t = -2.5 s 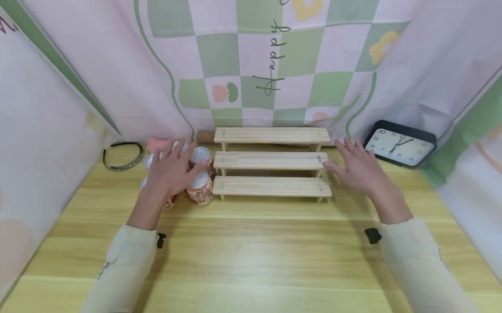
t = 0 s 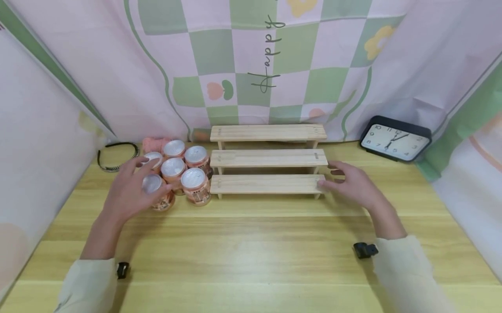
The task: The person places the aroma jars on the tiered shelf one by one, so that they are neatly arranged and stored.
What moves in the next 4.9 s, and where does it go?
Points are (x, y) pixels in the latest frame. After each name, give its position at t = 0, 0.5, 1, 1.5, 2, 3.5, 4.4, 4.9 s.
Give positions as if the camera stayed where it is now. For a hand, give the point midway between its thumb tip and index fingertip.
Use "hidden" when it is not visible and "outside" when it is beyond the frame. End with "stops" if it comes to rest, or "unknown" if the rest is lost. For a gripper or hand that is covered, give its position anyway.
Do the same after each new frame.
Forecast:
orange aroma jar with white lid: (158, 193) (157, 193) (155, 193) (155, 193) (154, 188) (194, 157) (224, 143) (243, 135)
left hand: (175, 175) (172, 181) (169, 186) (164, 184) (161, 176) (201, 144) (235, 129) (254, 122)
right hand: (333, 171) (333, 177) (333, 181) stops

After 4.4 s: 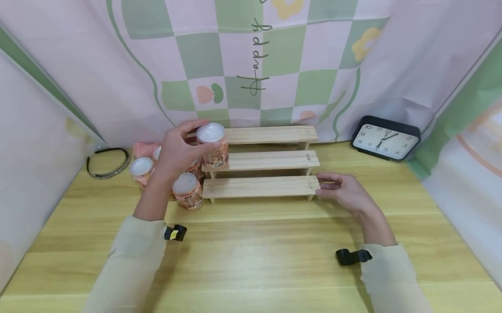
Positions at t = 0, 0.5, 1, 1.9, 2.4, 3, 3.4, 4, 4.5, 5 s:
orange aroma jar with white lid: (213, 146) (232, 138) (250, 132) (280, 124) (287, 122) (294, 117) stops
left hand: (225, 132) (244, 124) (264, 118) (296, 110) (302, 107) (308, 103) (310, 101) (302, 102) (287, 102) (269, 108)

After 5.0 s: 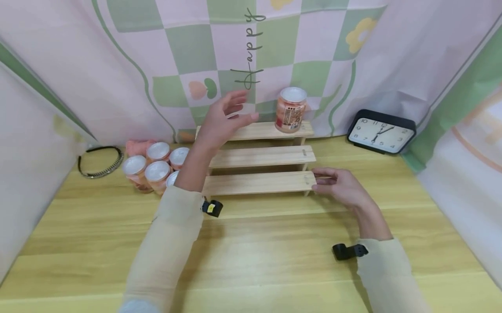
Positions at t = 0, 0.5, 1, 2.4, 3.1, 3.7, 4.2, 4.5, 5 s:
orange aroma jar with white lid: (137, 173) (137, 173) (137, 173) (137, 173) (138, 173) (137, 172) (131, 162) (128, 153) (146, 150)
left hand: (264, 102) (234, 109) (201, 118) (149, 151) (151, 162) (147, 162) (140, 152) (136, 141) (153, 135)

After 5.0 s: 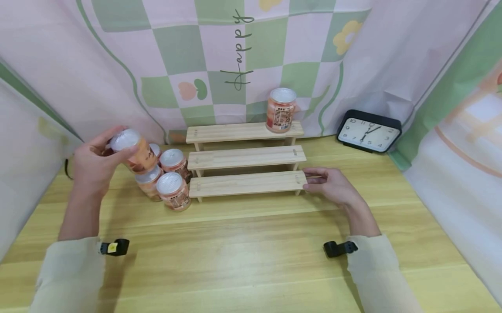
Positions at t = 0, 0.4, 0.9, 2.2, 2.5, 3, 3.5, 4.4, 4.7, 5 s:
orange aroma jar with white lid: (134, 151) (147, 149) (165, 146) (197, 127) (200, 124) (206, 119) (210, 116) stops
left hand: (142, 136) (157, 134) (174, 129) (208, 110) (212, 109) (219, 104) (223, 101) (207, 109) (197, 118) (187, 130)

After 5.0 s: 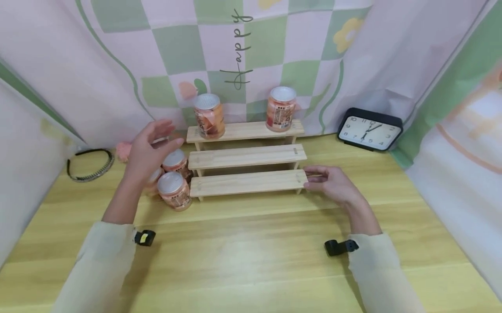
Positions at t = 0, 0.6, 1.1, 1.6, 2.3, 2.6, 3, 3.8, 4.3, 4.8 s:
orange aroma jar with white lid: (153, 181) (153, 181) (153, 181) (149, 179) (149, 179) (148, 178) (147, 171) (149, 156) (174, 157) (194, 153)
left hand: (188, 129) (169, 149) (160, 165) (159, 171) (160, 172) (154, 169) (154, 159) (155, 142) (180, 142) (202, 140)

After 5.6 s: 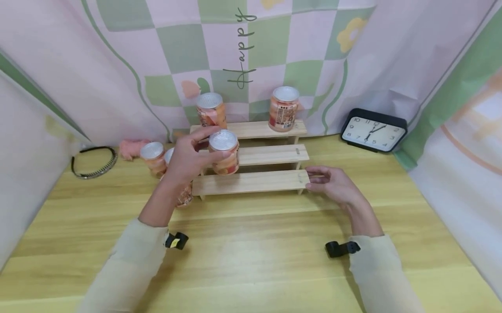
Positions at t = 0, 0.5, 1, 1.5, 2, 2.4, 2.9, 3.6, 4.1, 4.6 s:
orange aroma jar with white lid: (225, 152) (242, 148) (254, 145) (267, 143) (277, 141) (282, 140) stops
left hand: (235, 139) (253, 136) (266, 131) (278, 130) (290, 127) (296, 128) (301, 129) (288, 127) (272, 126) (249, 132)

